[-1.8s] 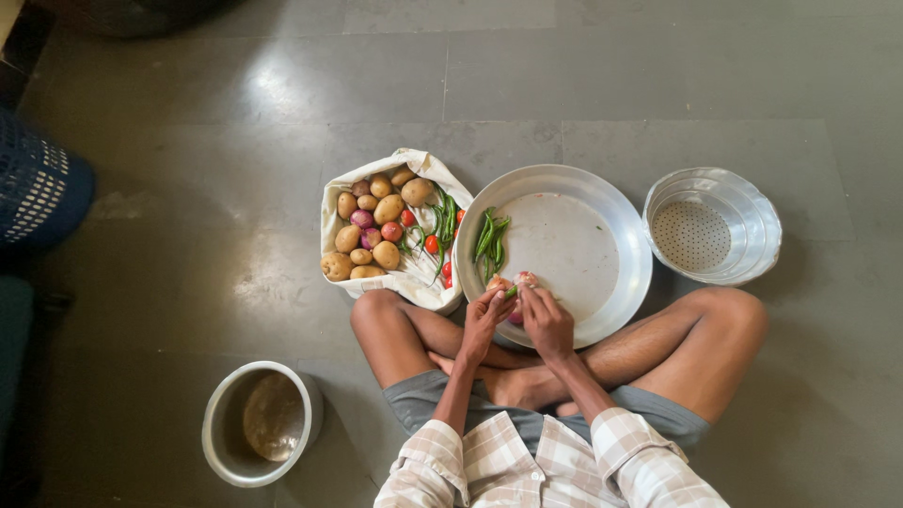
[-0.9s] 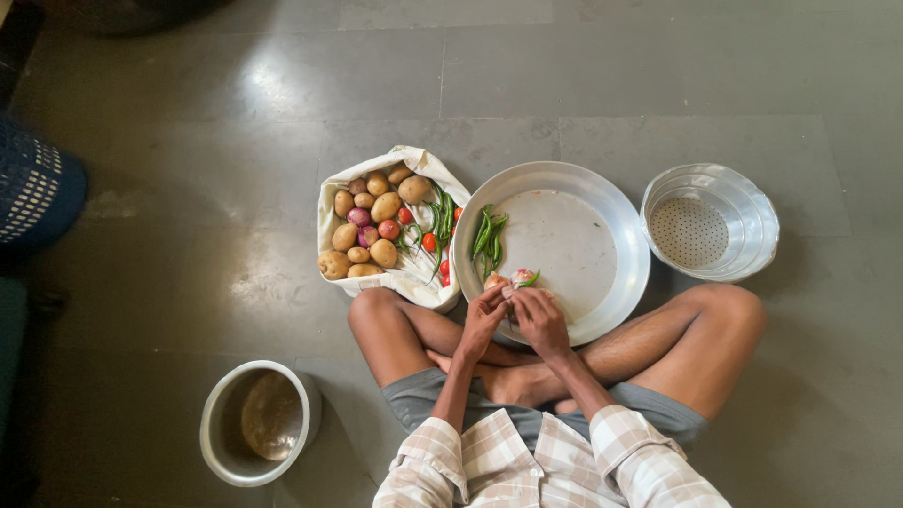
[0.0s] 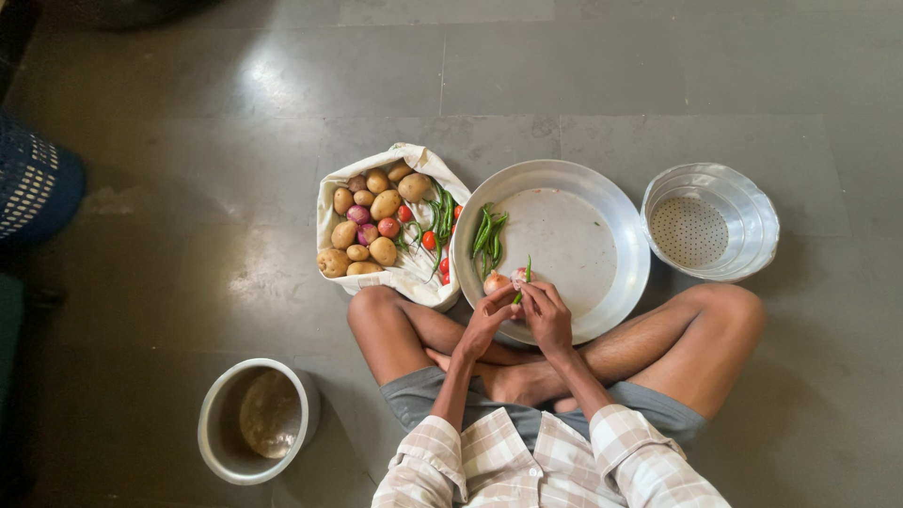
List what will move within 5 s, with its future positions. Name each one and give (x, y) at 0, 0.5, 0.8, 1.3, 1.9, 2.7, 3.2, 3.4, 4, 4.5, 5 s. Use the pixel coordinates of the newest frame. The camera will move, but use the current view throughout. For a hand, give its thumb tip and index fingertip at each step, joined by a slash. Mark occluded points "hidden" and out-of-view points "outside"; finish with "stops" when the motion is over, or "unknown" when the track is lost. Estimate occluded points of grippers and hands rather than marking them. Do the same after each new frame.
green chili pepper: (522, 286) (526, 275) (519, 283) (501, 290) (499, 300) (491, 299) (496, 299) stops
left hand: (515, 308)/(519, 285) (509, 295)/(519, 282) (505, 295)/(516, 282) (506, 290)/(517, 287) (503, 297)/(508, 278) (505, 300)/(507, 279) stops
right hand: (525, 295)/(522, 281) (517, 296)/(515, 283) (524, 291)/(522, 280) (516, 300)/(515, 290) (520, 297)/(518, 284) (513, 308)/(505, 297) (520, 297)/(516, 286) (515, 302)/(512, 291) (524, 298)/(522, 285) stops

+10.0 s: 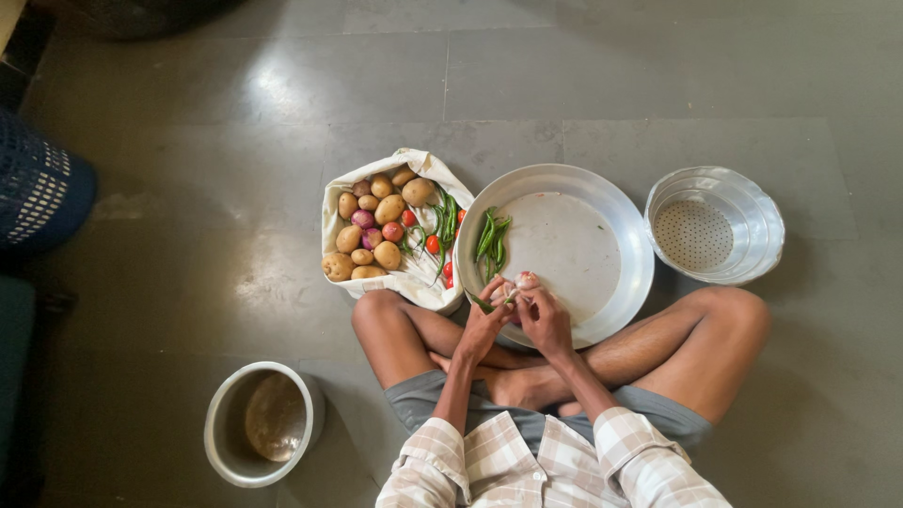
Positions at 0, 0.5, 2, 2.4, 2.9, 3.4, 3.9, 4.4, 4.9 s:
green chili pepper: (491, 306) (492, 305) (496, 298) (490, 301) (502, 298) (503, 300) (512, 300) (516, 300) (509, 304)
left hand: (508, 306)/(502, 278) (508, 304)/(502, 277) (493, 290)/(510, 286) (504, 299)/(514, 290) (489, 292)/(516, 289) (502, 299)/(505, 294) (506, 303)/(518, 288) stops

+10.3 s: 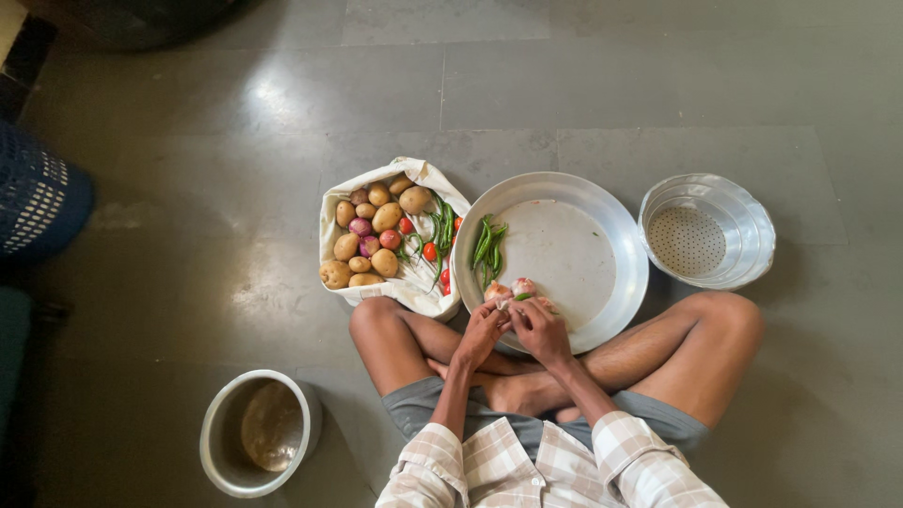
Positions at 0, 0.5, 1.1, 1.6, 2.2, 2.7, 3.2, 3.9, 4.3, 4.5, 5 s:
right hand: (513, 311)/(514, 303) (523, 300)/(525, 296) (516, 307)/(518, 300) (524, 302)/(526, 295) (528, 298)/(531, 292) (517, 308)/(518, 300) (528, 299)/(532, 294) stops

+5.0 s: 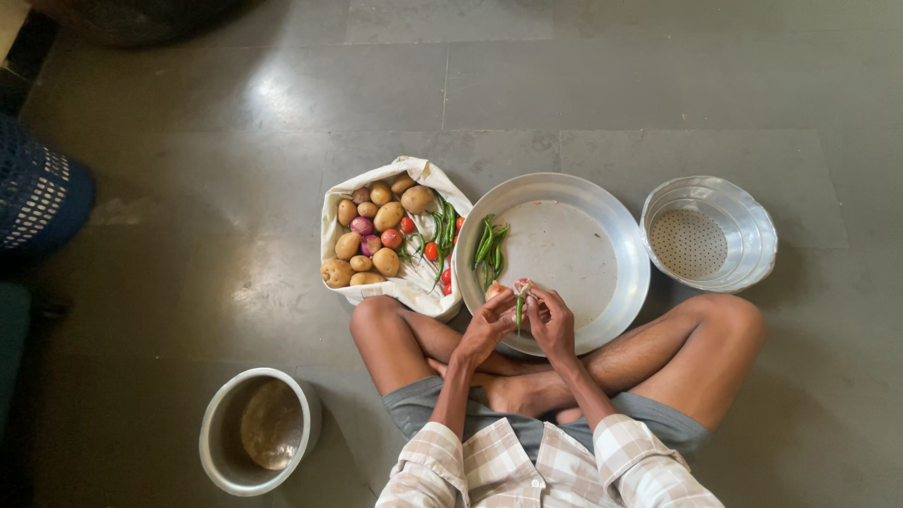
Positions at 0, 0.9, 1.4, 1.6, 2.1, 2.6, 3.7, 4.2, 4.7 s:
green chili pepper: (519, 310) (492, 300) (506, 304) (500, 305) (506, 304) (504, 304) (495, 300) (504, 303) (505, 297)
left hand: (514, 318)/(514, 289) (501, 301)/(508, 293) (498, 300)/(506, 289) (499, 297)/(508, 286) (497, 299)/(503, 287) (497, 299)/(504, 286) (502, 302)/(507, 285) stops
right hand: (530, 299)/(528, 289) (513, 312)/(515, 303) (529, 300)/(532, 294) (518, 307)/(520, 299) (527, 301)/(532, 295) (524, 301)/(527, 295) (513, 312)/(516, 306) (525, 304)/(527, 298) (518, 309)/(519, 301)

